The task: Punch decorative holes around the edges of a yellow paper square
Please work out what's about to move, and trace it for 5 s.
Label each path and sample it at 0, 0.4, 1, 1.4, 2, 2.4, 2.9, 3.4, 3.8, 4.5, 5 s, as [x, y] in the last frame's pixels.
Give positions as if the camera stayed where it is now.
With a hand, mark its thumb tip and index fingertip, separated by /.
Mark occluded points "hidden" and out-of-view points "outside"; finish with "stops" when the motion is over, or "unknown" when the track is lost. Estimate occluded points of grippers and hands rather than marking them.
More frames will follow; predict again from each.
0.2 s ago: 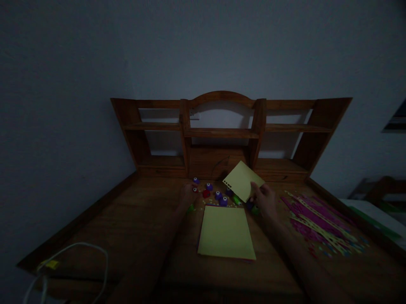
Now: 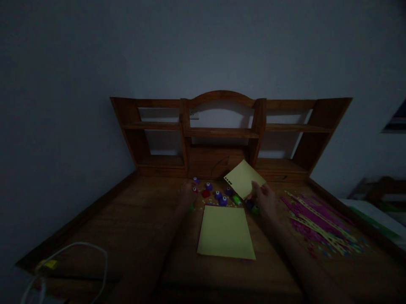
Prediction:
yellow paper square with punched edge: [244, 179] [245, 177] [242, 179] [244, 176] [243, 176] [238, 178] [234, 180] [231, 183] stops
purple craft punch: [223, 201] [223, 201] [224, 201] [214, 184] [213, 187] [217, 190] stops
right hand: [255, 183]/[254, 188] [256, 183]/[255, 183] [254, 184]/[253, 187] [250, 185]/[255, 190] [249, 185]/[251, 190] [245, 187]/[246, 192] [242, 189]/[240, 189] [241, 191]/[239, 189] stops

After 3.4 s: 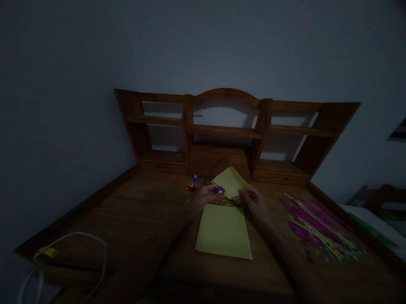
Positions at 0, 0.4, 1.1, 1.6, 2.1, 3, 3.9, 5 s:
left hand: [224, 195]/[224, 191] [224, 195]/[225, 190] [224, 194]/[226, 189] [223, 194]/[225, 190] [223, 191]/[224, 188] [229, 202]/[229, 195] [226, 196]/[227, 192] [226, 196]/[228, 191]
right hand: [241, 190]/[240, 189] [241, 191]/[239, 189] [241, 191]/[239, 188] [239, 191]/[238, 190] [238, 192]/[236, 193] [238, 192]/[239, 205] stops

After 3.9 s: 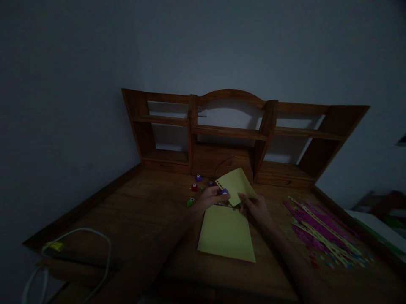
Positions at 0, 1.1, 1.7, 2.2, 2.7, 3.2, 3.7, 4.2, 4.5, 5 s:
yellow paper square with punched edge: [236, 186] [235, 188] [235, 188] [234, 188] [235, 187] [235, 186] [236, 185] [237, 184] [242, 181] [246, 179]
purple craft punch: [225, 193] [224, 193] [224, 193] [224, 193] [223, 194] [225, 195] [226, 197] [226, 198] [222, 192] [213, 189]
left hand: [229, 197]/[230, 193] [229, 197]/[231, 192] [230, 198]/[231, 193] [231, 197]/[230, 192] [231, 196]/[231, 193] [232, 201]/[231, 195] [232, 203]/[232, 198] [232, 203]/[232, 199] [227, 192]/[228, 193] [216, 182]/[217, 186]
right hand: [242, 194]/[242, 207] [241, 195]/[241, 205] [241, 195]/[241, 205] [240, 195]/[241, 206] [240, 196]/[241, 208] [241, 195]/[242, 207] [241, 195]/[242, 206] [243, 193]/[242, 205] [245, 191]/[246, 204] [251, 188]/[252, 197]

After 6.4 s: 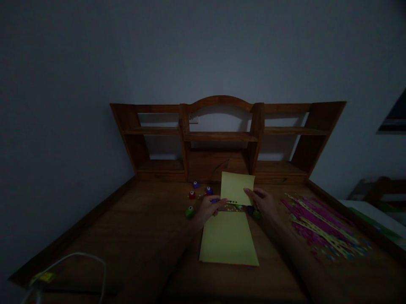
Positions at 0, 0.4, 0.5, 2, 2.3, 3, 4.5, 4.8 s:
yellow paper square with punched edge: [237, 188] [236, 189] [236, 188] [235, 181] [236, 181] [237, 180] stops
purple craft punch: [214, 201] [216, 203] [217, 203] [209, 203] [210, 203] hidden [204, 190] [211, 190]
left hand: [227, 200]/[226, 203] [230, 202]/[228, 208] [231, 203]/[228, 208] [212, 188]/[218, 196] [213, 189]/[219, 198] unknown

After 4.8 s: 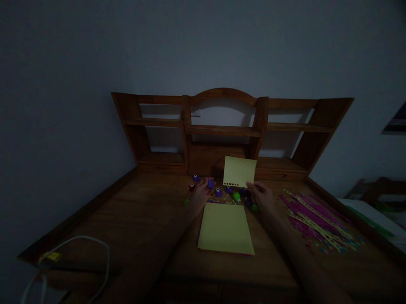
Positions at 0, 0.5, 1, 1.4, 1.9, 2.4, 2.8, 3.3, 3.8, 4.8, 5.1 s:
yellow paper square with punched edge: [239, 172] [251, 169] [254, 169] [257, 170] [257, 168] [264, 170] [265, 170] hidden hidden [255, 171] [254, 171]
purple craft punch: [211, 183] [210, 187] [209, 191] [209, 192] [209, 192] [209, 192] [209, 192] [209, 192] [209, 192] hidden hidden
left hand: [210, 178]/[213, 179] [213, 189]/[212, 184] [213, 189]/[212, 185] [235, 206]/[242, 196] [235, 207]/[240, 195] [235, 208]/[240, 196] [235, 208]/[239, 196] [234, 206]/[238, 195] [230, 204]/[234, 195] [229, 192]/[233, 188] [228, 187]/[230, 185]
right hand: [249, 184]/[250, 189] [256, 182]/[258, 185] unknown

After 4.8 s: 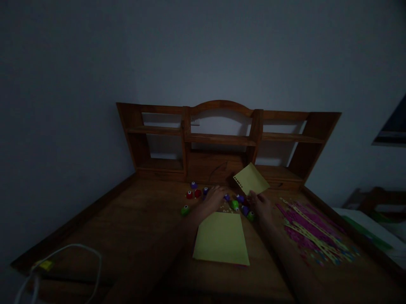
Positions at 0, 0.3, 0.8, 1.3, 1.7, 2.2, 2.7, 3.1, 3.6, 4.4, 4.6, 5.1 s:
yellow paper square with punched edge: [251, 180] [250, 180] [248, 178] [242, 181] [234, 186] [232, 187] [232, 187] [232, 189] [230, 190] stops
purple craft punch: [226, 198] [226, 194] [216, 187] [216, 190] [218, 193] [220, 195] [221, 196] stops
left hand: [225, 200]/[229, 196] [225, 195]/[227, 193] [212, 187]/[214, 186] [214, 190]/[217, 186] [216, 193]/[217, 192] [222, 199]/[222, 192] [223, 200]/[223, 194] [224, 201]/[224, 195] stops
right hand: [251, 192]/[251, 198] [251, 192]/[250, 196] [246, 191]/[245, 195] [237, 195]/[238, 204] [235, 198]/[233, 204] [235, 198]/[232, 204] [234, 199]/[233, 207] [233, 200]/[232, 208] [232, 202]/[231, 208] stops

